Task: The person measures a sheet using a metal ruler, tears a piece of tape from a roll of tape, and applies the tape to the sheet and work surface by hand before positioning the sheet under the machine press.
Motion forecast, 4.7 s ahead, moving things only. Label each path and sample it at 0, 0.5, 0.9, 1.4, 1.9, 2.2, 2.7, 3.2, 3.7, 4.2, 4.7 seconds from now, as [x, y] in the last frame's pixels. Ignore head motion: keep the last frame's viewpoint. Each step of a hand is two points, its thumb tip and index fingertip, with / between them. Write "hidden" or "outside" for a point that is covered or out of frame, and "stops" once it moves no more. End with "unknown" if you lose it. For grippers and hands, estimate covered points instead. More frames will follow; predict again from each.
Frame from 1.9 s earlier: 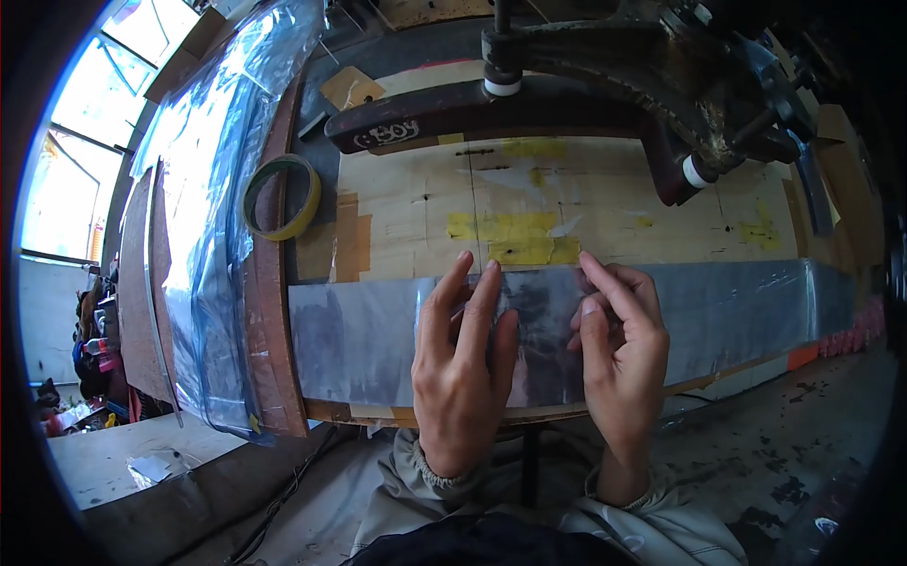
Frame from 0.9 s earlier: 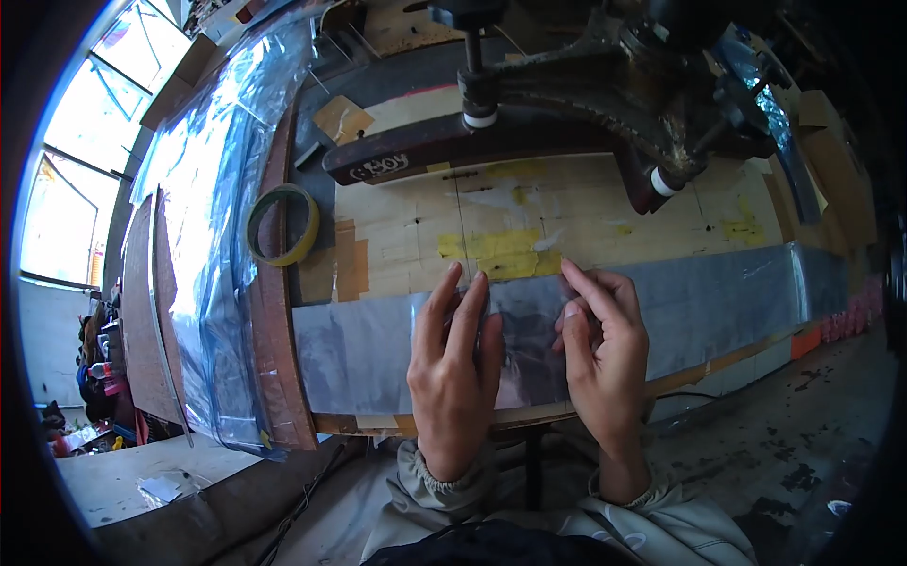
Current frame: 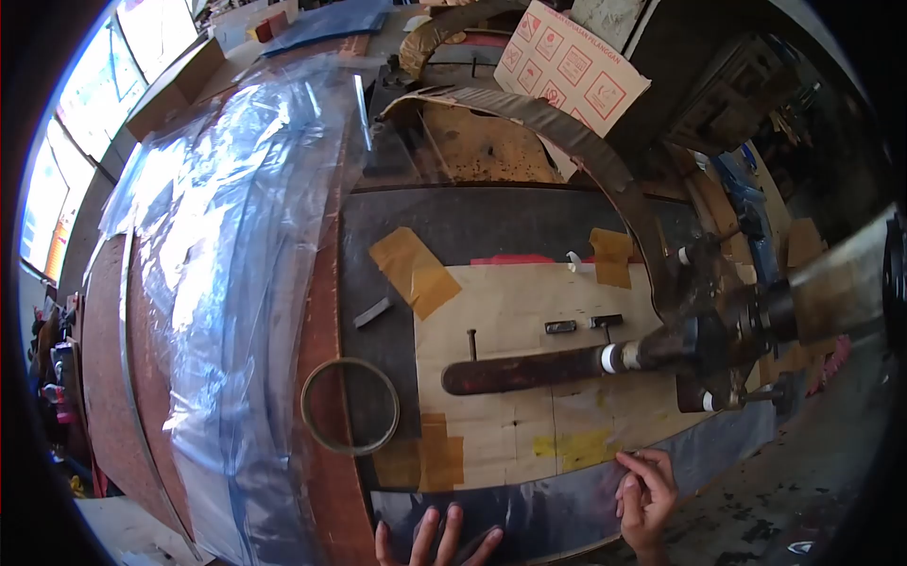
left hand: [476, 564]/[495, 529] [491, 538]/[495, 521] [490, 531]/[492, 511] [491, 530]/[494, 508] [493, 530]/[495, 505] [493, 529]/[495, 505] [494, 532]/[496, 506] outside/[494, 532] outside/[483, 536] [582, 543]/[605, 515] [576, 542]/[594, 512]
right hand: [629, 477]/[621, 460] [615, 469]/[617, 446] [555, 465]/[595, 411] [549, 466]/[595, 413] [549, 466]/[596, 415] [548, 466]/[596, 417] [546, 463]/[597, 412] [566, 458]/[594, 425] [589, 562]/[605, 511] [596, 529]/[606, 504] [604, 524]/[610, 504]

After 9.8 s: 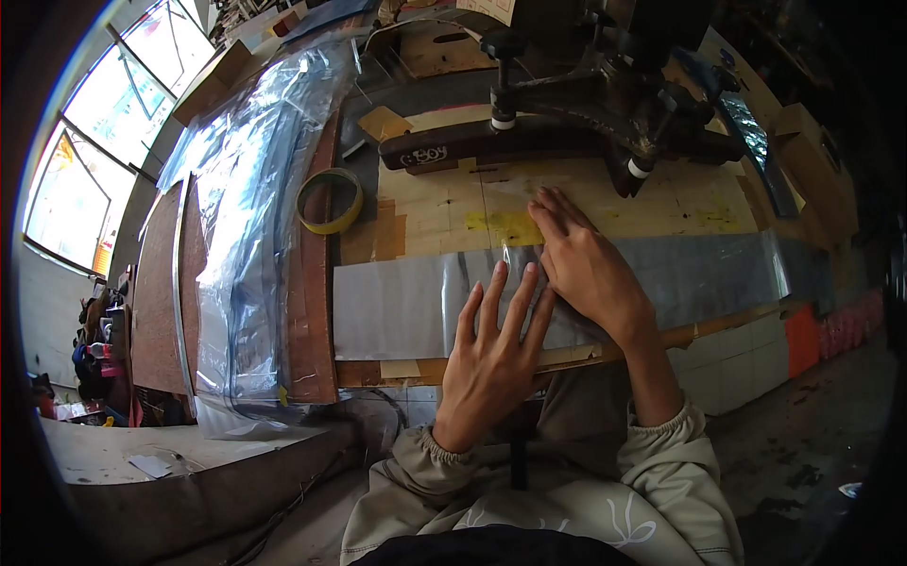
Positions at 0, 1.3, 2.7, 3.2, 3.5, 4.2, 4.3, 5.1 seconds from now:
left hand: [547, 372]/[548, 289] [449, 356]/[459, 307] [446, 322]/[459, 283] [445, 322]/[461, 284] [447, 322]/[463, 284] [452, 322]/[468, 285] unknown
right hand: [543, 246]/[541, 203] [520, 266]/[524, 224] [503, 248]/[540, 222] [504, 249]/[544, 223] [504, 254]/[540, 221] [509, 265]/[544, 235] [507, 262]/[542, 232] [521, 274]/[556, 246]

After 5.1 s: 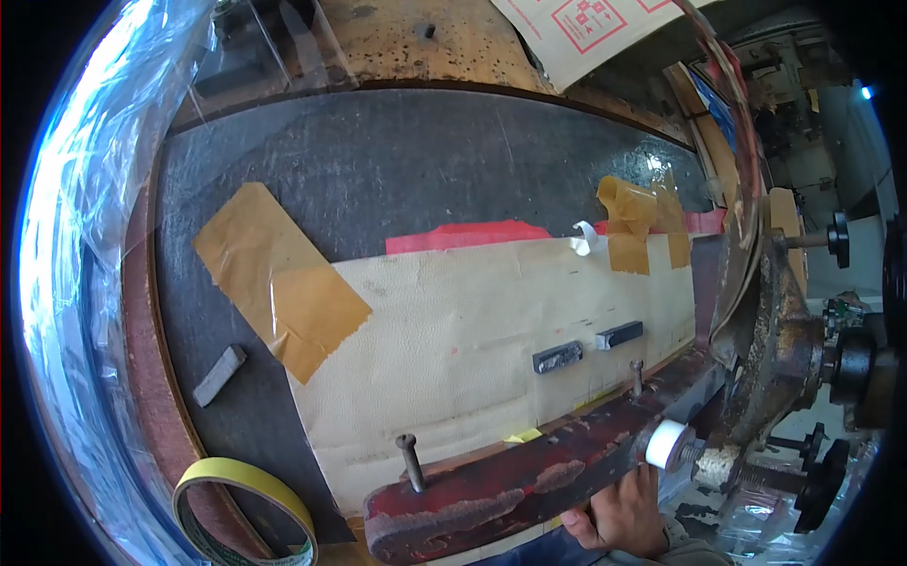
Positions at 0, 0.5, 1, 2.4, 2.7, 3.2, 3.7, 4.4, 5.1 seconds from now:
yellow tape roll: [244, 515] [244, 515] [244, 515] [244, 515] [244, 515] [244, 515] [244, 515] [240, 512] outside
small dark metal block: [218, 375] [218, 375] [218, 375] [218, 375] [218, 375] outside outside [191, 539] [191, 539]
right hand: [558, 518]/[584, 455] [557, 517]/[586, 433] [555, 509]/[580, 430] [596, 551]/[607, 533] [595, 551]/[608, 533] [596, 556]/[610, 532] [593, 551]/[609, 531] [594, 551]/[610, 533] outside

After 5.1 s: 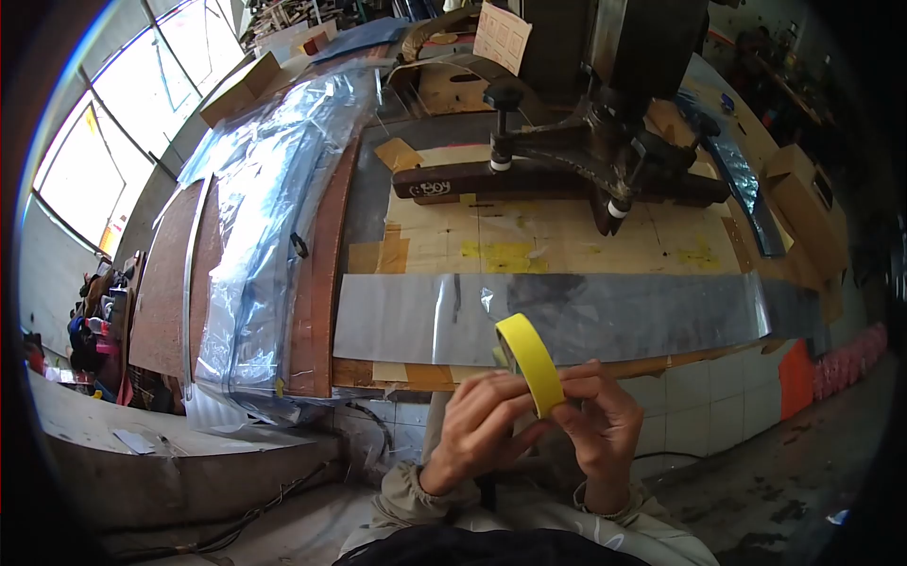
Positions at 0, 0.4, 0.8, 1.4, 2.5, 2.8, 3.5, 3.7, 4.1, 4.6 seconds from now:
yellow tape roll: [529, 364] [501, 396] [523, 402] [576, 407] [542, 429] [528, 408] [511, 393] [508, 390] [504, 374] [504, 376]
left hand: [542, 413]/[535, 393] [443, 389]/[479, 363] [536, 447]/[520, 416] [541, 470]/[566, 388] [519, 473]/[527, 456] [547, 451]/[532, 444] [531, 428]/[534, 412] [524, 426]/[532, 409] [536, 408]/[526, 397] [531, 410]/[528, 398]
right hand: [548, 408]/[552, 392] [540, 427]/[534, 419] [560, 427]/[573, 383] [575, 380]/[568, 356] [572, 413]/[554, 409] [545, 447]/[608, 408] [542, 432]/[596, 379] [538, 429]/[586, 369] [533, 412]/[599, 336] [540, 410]/[604, 329]

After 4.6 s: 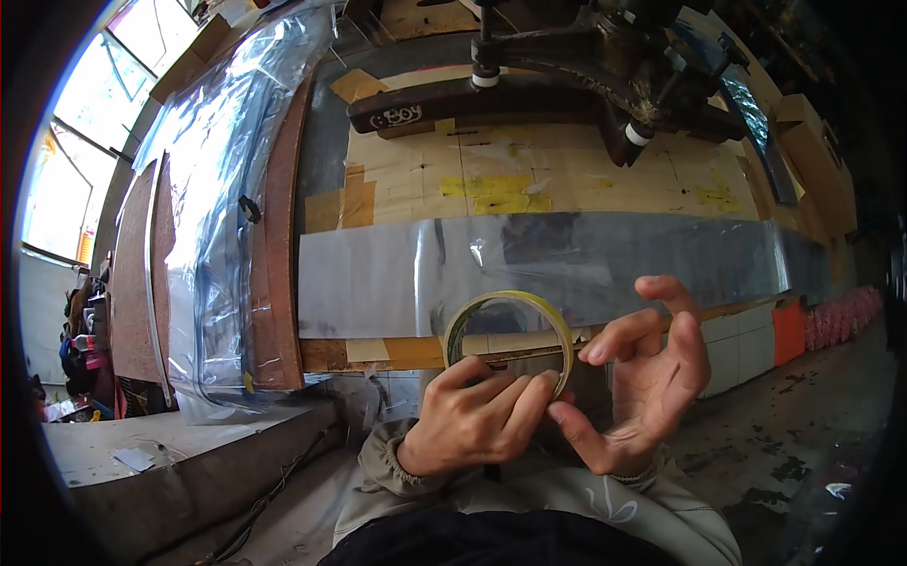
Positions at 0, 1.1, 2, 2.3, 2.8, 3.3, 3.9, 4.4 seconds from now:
yellow tape roll: [509, 350] [510, 347] [479, 322] [491, 328] [505, 357] [485, 354] [490, 430] [199, 212]
small piece of yellow tape: hidden hidden hidden hidden hidden [554, 399] [553, 475] [752, 288]
left hand: [544, 392]/[541, 379] [553, 387]/[539, 381] [535, 370]/[517, 359] [526, 382]/[520, 372] [556, 391]/[536, 388] [532, 391]/[523, 381] [525, 480]/[512, 445] [236, 247]/[227, 235]
right hand: [561, 401]/[664, 309] [568, 380]/[583, 374] [568, 398]/[599, 368] [560, 371]/[569, 346] [576, 381]/[573, 375] [563, 395]/[564, 397] [566, 486]/[564, 484] [754, 316]/[757, 275]

